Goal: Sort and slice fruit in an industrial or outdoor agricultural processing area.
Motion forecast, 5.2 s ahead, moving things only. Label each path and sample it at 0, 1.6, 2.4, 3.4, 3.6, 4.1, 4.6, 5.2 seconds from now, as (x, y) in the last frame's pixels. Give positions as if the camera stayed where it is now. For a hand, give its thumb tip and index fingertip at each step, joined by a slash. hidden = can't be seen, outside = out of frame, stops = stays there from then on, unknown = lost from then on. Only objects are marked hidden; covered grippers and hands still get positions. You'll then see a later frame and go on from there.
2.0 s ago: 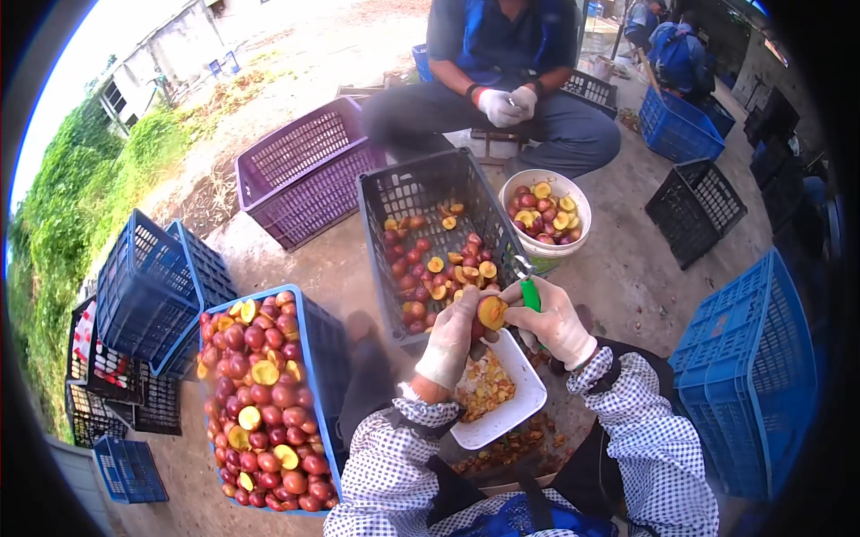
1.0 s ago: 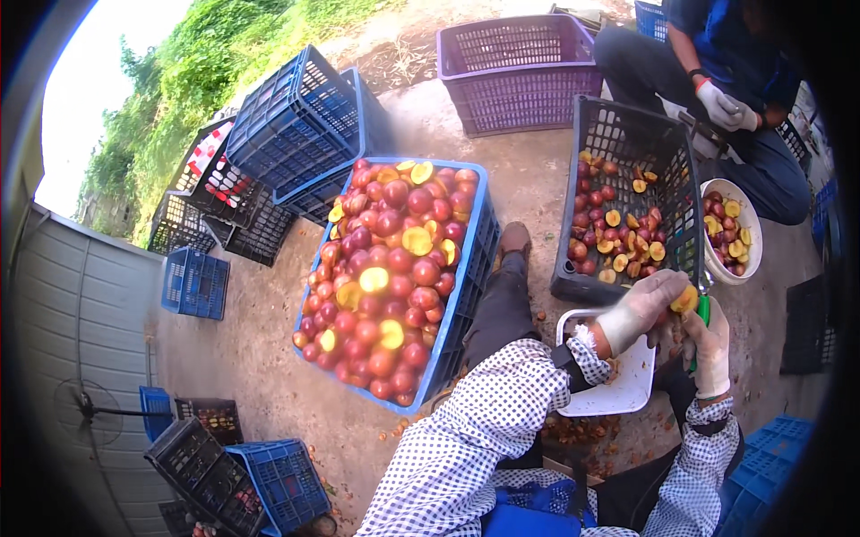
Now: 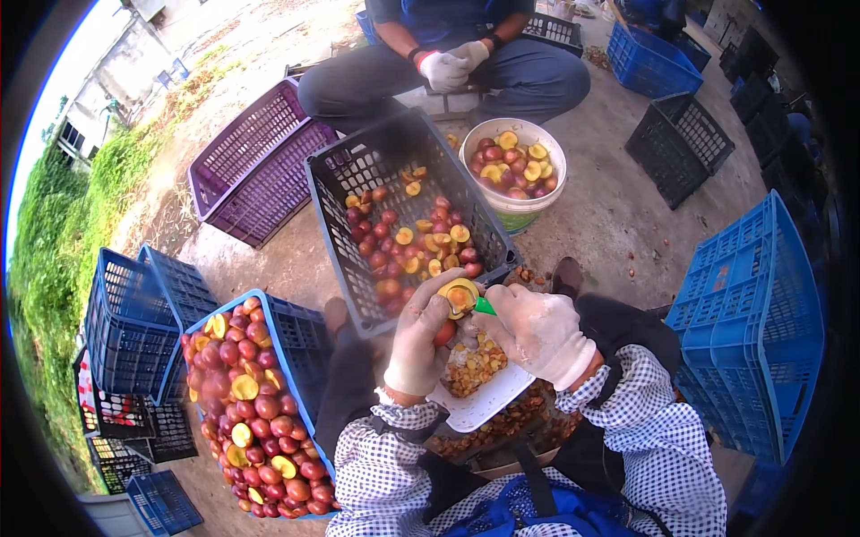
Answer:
green-handled pitting tool: (482, 305) (490, 327) (489, 327) (498, 319) (498, 322) (504, 307) (483, 327) (481, 336)
red plum halves: (457, 299) (468, 319) (472, 314) (460, 305) (454, 313) (456, 312) (463, 322) (461, 332)
left hand: (439, 294)/(462, 275) (449, 300)/(474, 304) (462, 302)/(476, 293) (448, 295)/(468, 278) (440, 299)/(467, 288) (433, 285)/(468, 284) (432, 285)/(477, 308) (445, 289)/(471, 322)
right hand: (482, 323)/(492, 301) (482, 346)/(483, 320) (484, 346)/(490, 333) (503, 330)/(497, 338) (500, 340)/(496, 339) (504, 323)/(498, 303) (480, 346)/(489, 324) (476, 353)/(483, 339)

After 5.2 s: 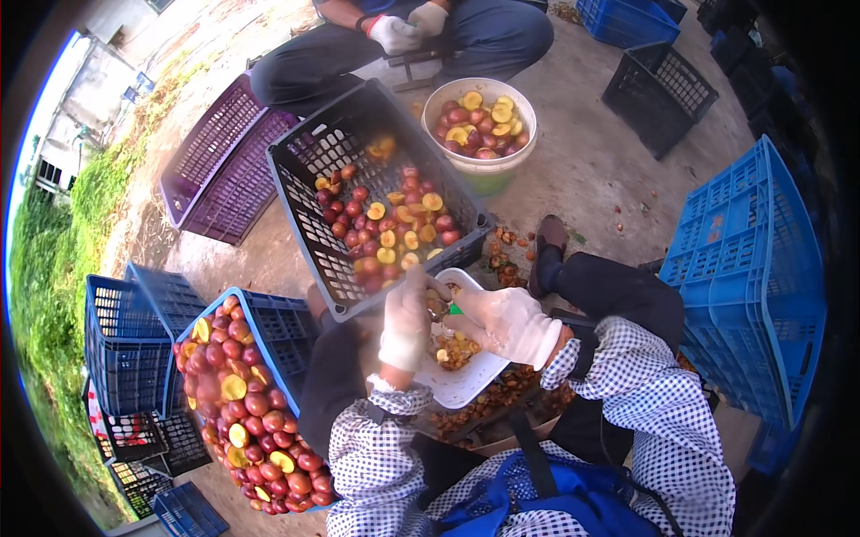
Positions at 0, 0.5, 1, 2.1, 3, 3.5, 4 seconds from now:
green-handled pitting tool: (454, 309) (448, 317) (475, 338) (614, 240) (506, 244) (470, 283) (500, 324)
red plum halves: (434, 306) (432, 317) (402, 293) hidden hidden hidden hidden
red plum halves: hidden hidden hidden hidden (465, 220) (450, 272) (465, 299)
left hand: (410, 263)/(445, 294) (414, 270)/(437, 306) (378, 255)/(425, 272) (390, 259)/(392, 249) (447, 190)/(486, 203) (424, 250)/(458, 252) (450, 262)/(472, 279)
right hand: (450, 328)/(458, 311) (448, 329)/(455, 309) (479, 353)/(487, 341) (613, 244)/(595, 248) (501, 261)/(514, 239) (464, 299)/(488, 290) (478, 296)/(481, 332)

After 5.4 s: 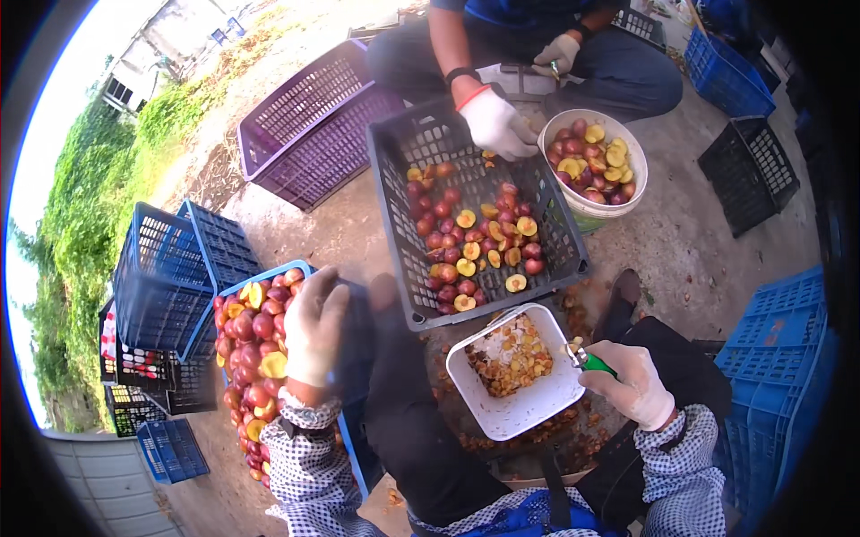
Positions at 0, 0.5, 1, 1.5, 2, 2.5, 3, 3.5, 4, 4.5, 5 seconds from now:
green-handled pitting tool: (593, 362) (603, 383) (591, 385) (561, 376) (587, 333) (592, 328) (567, 339) (556, 348) (556, 349) (555, 374) (557, 374)
red plum halves: hidden hidden hidden (536, 247) (556, 319) (544, 315) (547, 325) (545, 347) (544, 342) (515, 303) hidden
left hand: (346, 296)/(339, 277) (472, 311)/(470, 294) (472, 296)/(472, 285) (526, 219)/(553, 231) (551, 297)/(576, 309) (521, 269)/(563, 282) (519, 272)/(563, 304) (558, 311)/(552, 325) (547, 306)/(549, 330) (476, 264)/(521, 280) (224, 339)/(216, 346)
right hand: (586, 383)/(586, 365) (591, 400)/(598, 375) (583, 401)/(590, 374) (563, 392)/(559, 368) (582, 338)/(592, 303) (585, 343)/(595, 315) (560, 355)/(579, 337) (558, 360)/(570, 342) (553, 365)/(564, 351) (558, 387)/(569, 378) (557, 387)/(571, 378)

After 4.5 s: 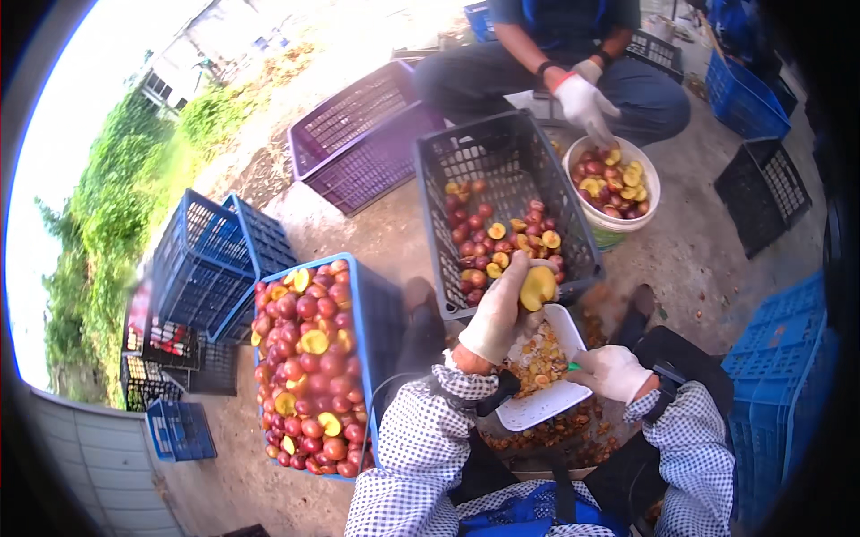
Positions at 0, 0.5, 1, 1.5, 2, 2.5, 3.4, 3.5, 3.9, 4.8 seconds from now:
green-handled pitting tool: (572, 367) (574, 367) (652, 318) (660, 333) (646, 312) (615, 299) (575, 326) (572, 331) (586, 356) (591, 352)
red plum halves: (545, 288) (545, 288) (545, 288) (543, 311) (513, 172) (570, 286) (561, 313) (560, 321) (568, 338) hidden
left hand: (507, 253)/(543, 270) (276, 316)/(265, 323) (460, 261)/(457, 241) (539, 317)/(539, 301) (509, 180)/(521, 164) (548, 244)/(588, 256) (545, 272)/(567, 303) (553, 279)/(565, 313) (572, 296)/(572, 318) (270, 355)/(268, 361)
right hand: (575, 378)/(584, 372) (574, 378)/(586, 372) (646, 328)/(639, 320) (650, 345)/(647, 334) (640, 321)/(631, 322) (605, 314)/(617, 290) (570, 336)/(587, 330) (567, 341)/(584, 334) (575, 355)/(568, 350) (584, 365)/(596, 358)

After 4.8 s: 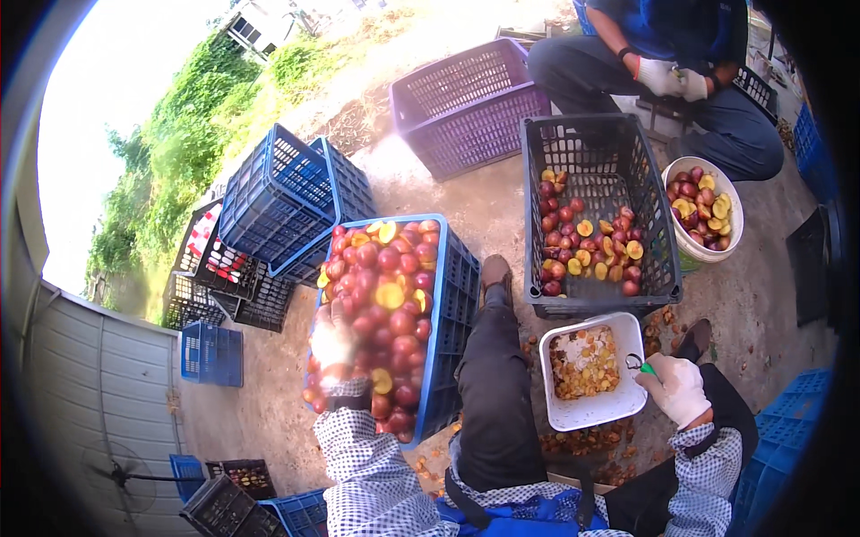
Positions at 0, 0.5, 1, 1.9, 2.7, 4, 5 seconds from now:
green-handled pitting tool: (646, 368) (682, 373) (670, 386) (691, 316) (654, 322) (611, 376) (646, 350)
red plum halves: (574, 296) (574, 296) (598, 306) (664, 331) (657, 303) (638, 307) hidden
left hand: (335, 303)/(329, 309) (560, 284)/(566, 277) (555, 319)/(549, 319) (661, 291)/(670, 309) (639, 267)/(655, 298) (626, 276)/(632, 308) (354, 326)/(356, 323)
right hand: (637, 379)/(649, 375) (672, 387)/(677, 370) (660, 399)/(671, 379) (679, 319)/(689, 306) (646, 334)/(660, 325) (608, 386)/(616, 378) (635, 365)/(641, 351)

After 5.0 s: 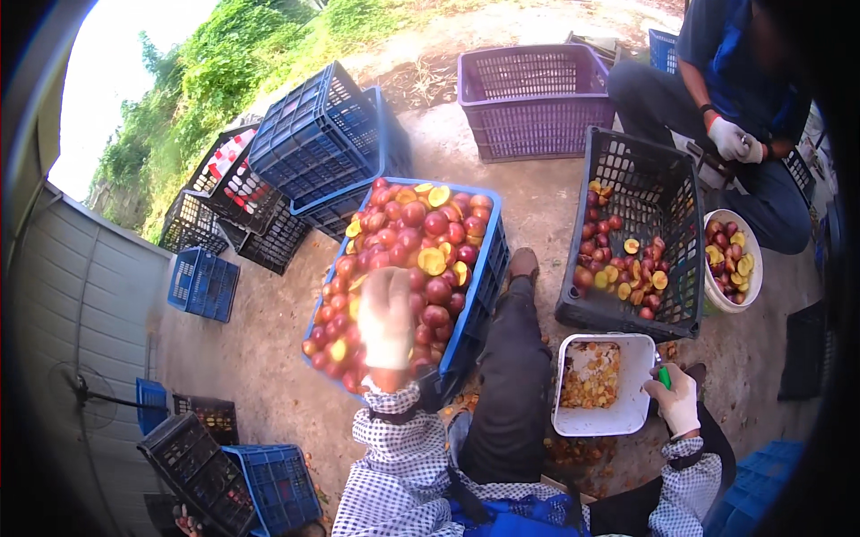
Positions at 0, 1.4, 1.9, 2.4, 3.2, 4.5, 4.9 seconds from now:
green-handled pitting tool: (664, 376) (690, 379) (679, 393) (671, 394) (664, 395) (646, 386) (646, 386)
left hand: (403, 276)/(403, 273) (279, 384)/(277, 373) (466, 333)/(473, 312) (435, 333)/(434, 314) (429, 317)/(409, 281) (392, 206)/(385, 201) (397, 191)/(395, 186)
right hand: (651, 388)/(658, 376) (676, 381)/(677, 378) (666, 398)/(671, 398) (660, 402)/(664, 400) (652, 405)/(657, 397) (634, 398)/(640, 392) (634, 395)/(640, 389)

